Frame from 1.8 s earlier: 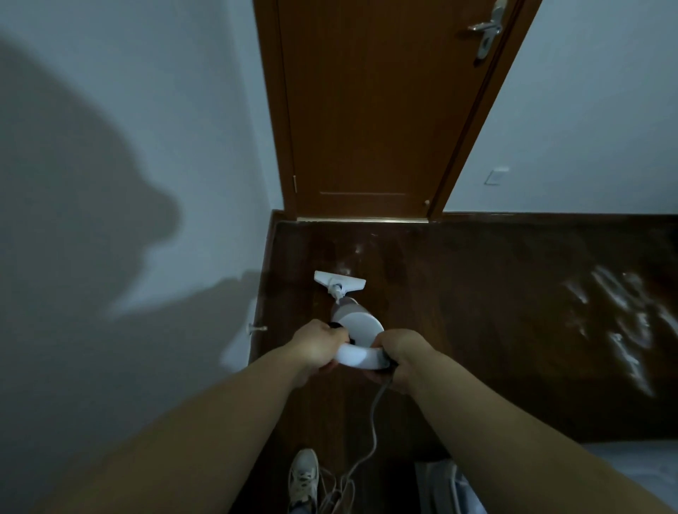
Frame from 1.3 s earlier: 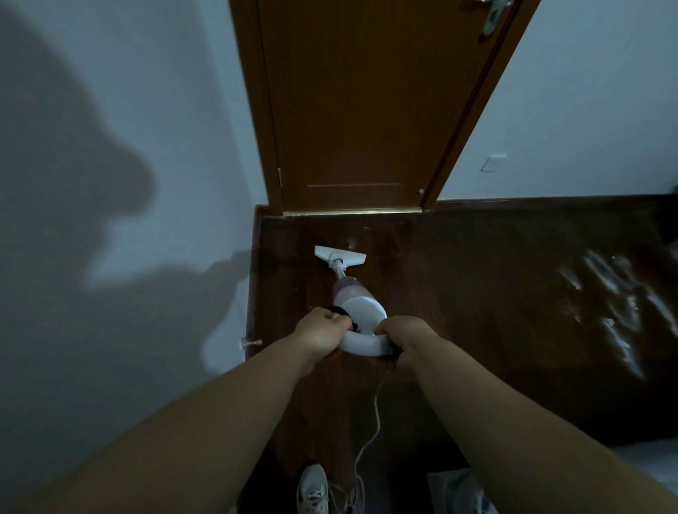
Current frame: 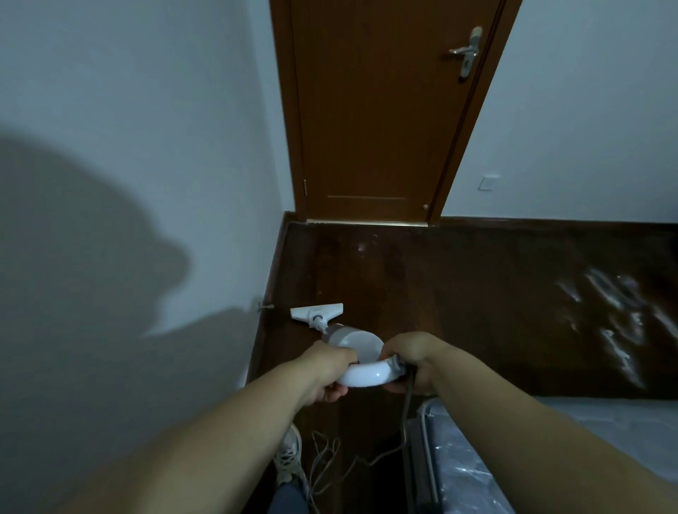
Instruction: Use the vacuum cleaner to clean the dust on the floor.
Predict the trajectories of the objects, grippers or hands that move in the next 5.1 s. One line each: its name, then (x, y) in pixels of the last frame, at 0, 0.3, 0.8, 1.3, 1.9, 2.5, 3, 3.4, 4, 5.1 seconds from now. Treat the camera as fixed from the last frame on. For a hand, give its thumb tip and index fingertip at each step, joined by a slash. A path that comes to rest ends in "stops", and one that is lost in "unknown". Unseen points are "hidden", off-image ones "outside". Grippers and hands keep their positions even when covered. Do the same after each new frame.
white corded stick vacuum cleaner: (352, 340) (333, 310) (303, 241) (315, 253) (371, 281) (354, 199) (359, 186) (367, 203) (367, 237) (339, 193)
left hand: (352, 356)/(345, 357) (330, 326)/(326, 331) (298, 258)/(297, 266) (312, 265)/(309, 273) (365, 290)/(359, 292) (348, 205)/(344, 210) (354, 194)/(349, 200) (364, 212)/(361, 213) (365, 250)/(361, 257) (338, 201)/(333, 206)
right hand: (379, 367)/(381, 358) (356, 334)/(356, 327) (314, 262)/(323, 266) (332, 273)/(339, 272) (387, 305)/(394, 305) (362, 216)/(368, 223) (369, 199)/(375, 207) (379, 221)/(387, 228) (384, 253)/(389, 256) (352, 207)/(359, 215)

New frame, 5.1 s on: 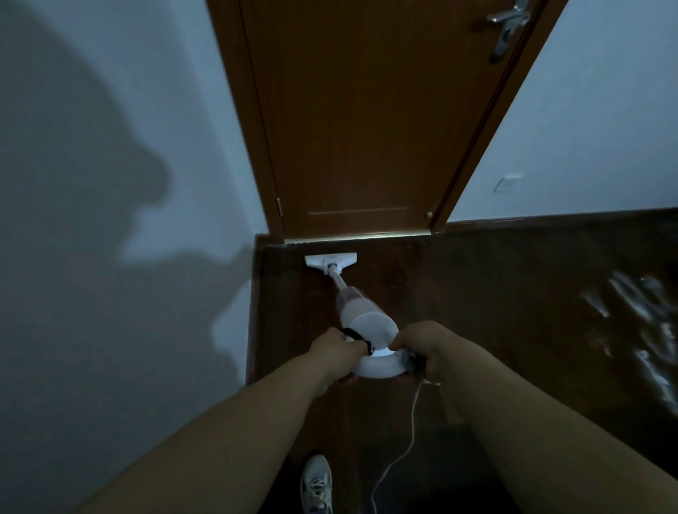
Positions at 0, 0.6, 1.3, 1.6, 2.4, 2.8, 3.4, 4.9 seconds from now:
white corded stick vacuum cleaner: (361, 314) (451, 442) (404, 258) (421, 233) (498, 410) outside outside (475, 463)
left hand: (366, 343)/(353, 337) (455, 477)/(436, 462) (394, 272)/(392, 278) (415, 256)/(408, 262) (525, 462)/(514, 461) outside outside outside
right hand: (390, 351)/(398, 347) (490, 501)/(487, 475) (421, 292)/(424, 296) (441, 257)/(444, 264) (551, 457)/(548, 442) outside outside outside

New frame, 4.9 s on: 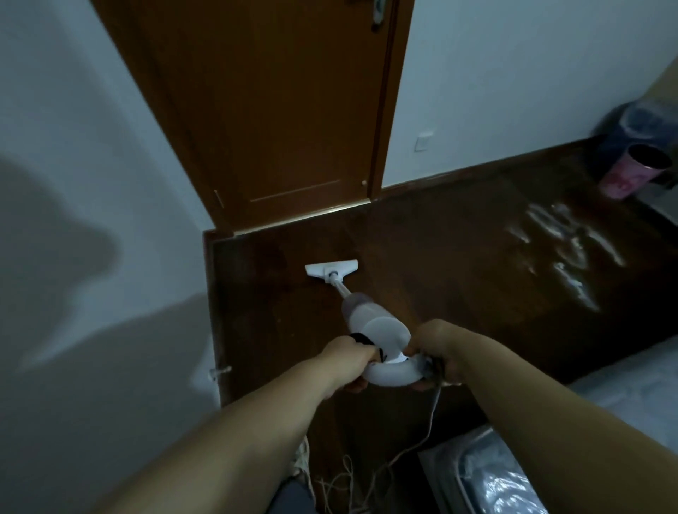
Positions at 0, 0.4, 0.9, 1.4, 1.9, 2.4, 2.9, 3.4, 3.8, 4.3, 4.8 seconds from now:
white corded stick vacuum cleaner: (369, 319) (382, 243) (432, 185) (471, 142) (466, 113) (463, 112) (482, 99) (510, 89) (546, 81) (572, 76) (581, 76)
left hand: (374, 350)/(377, 357) (369, 252)/(372, 261) (418, 183)/(411, 190) (461, 144)/(454, 151) (451, 114)/(449, 124) (445, 113)/(443, 125) (465, 101)/(463, 114) (494, 89)/(491, 100) (531, 83)/(525, 93) (555, 79)/(550, 90) (564, 76)/(559, 88)
right hand: (404, 358)/(409, 349) (394, 276)/(402, 281) (435, 209)/(436, 217) (473, 163)/(474, 172) (458, 127)/(458, 136) (450, 123)/(453, 129) (468, 104)/(468, 113) (502, 95)/(499, 109) (537, 87)/(537, 92) (563, 81)/(560, 87) (572, 79)/(568, 91)

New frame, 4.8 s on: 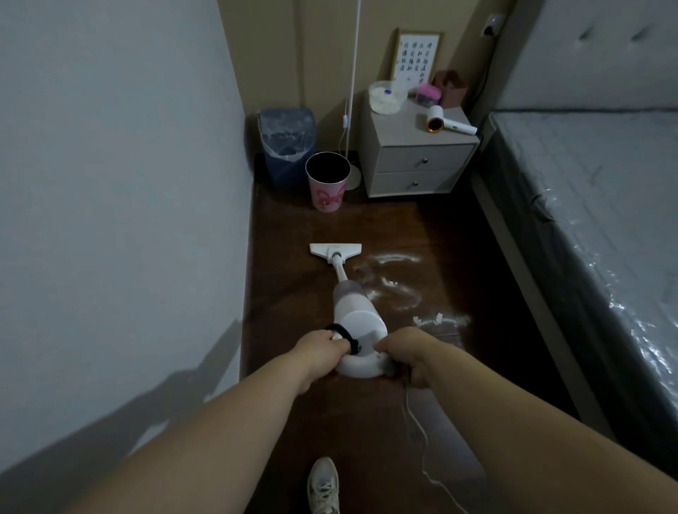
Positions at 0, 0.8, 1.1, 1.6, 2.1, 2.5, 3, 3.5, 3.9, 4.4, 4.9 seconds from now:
white corded stick vacuum cleaner: (354, 308) outside outside outside outside outside outside (462, 388) (428, 317) (426, 334) outside
left hand: (346, 340)/(342, 338) outside outside outside outside outside outside (459, 423)/(452, 421) (424, 345)/(417, 345) (423, 367)/(412, 363) outside
right hand: (376, 348)/(380, 352) outside outside outside outside outside outside (488, 429)/(490, 432) (446, 349)/(448, 355) (449, 369)/(451, 377) outside

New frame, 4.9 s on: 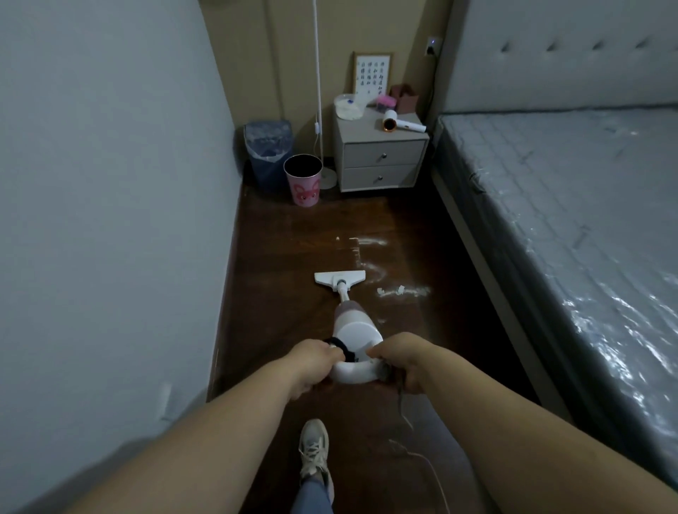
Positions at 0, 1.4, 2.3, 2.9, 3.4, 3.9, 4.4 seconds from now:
white corded stick vacuum cleaner: (354, 323) outside (470, 384) (438, 321) (489, 444) (561, 512) (510, 369)
left hand: (341, 353)/(339, 355) outside (456, 412)/(442, 408) (429, 345)/(414, 345) (490, 492)/(469, 486) outside (504, 403)/(483, 397)
right hand: (365, 354)/(373, 356) outside (484, 423)/(481, 428) (456, 355)/(458, 365) (521, 498)/(518, 494) outside (536, 410)/(536, 425)

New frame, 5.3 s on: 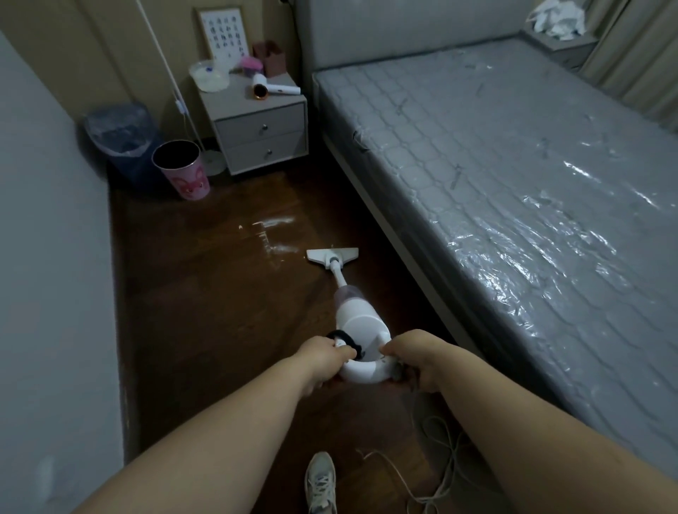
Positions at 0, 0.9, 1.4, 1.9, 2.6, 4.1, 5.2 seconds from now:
white corded stick vacuum cleaner: (356, 313) outside (343, 410) (286, 322) outside (366, 350) (399, 266)
left hand: (353, 347)/(344, 350) outside (350, 466)/(341, 466) (286, 361)/(283, 364) outside (361, 385)/(357, 388) (398, 296)/(392, 301)
right hand: (382, 349)/(386, 352) outside (380, 460)/(387, 449) (314, 354)/(325, 353) outside (397, 392)/(395, 392) (426, 297)/(427, 296)

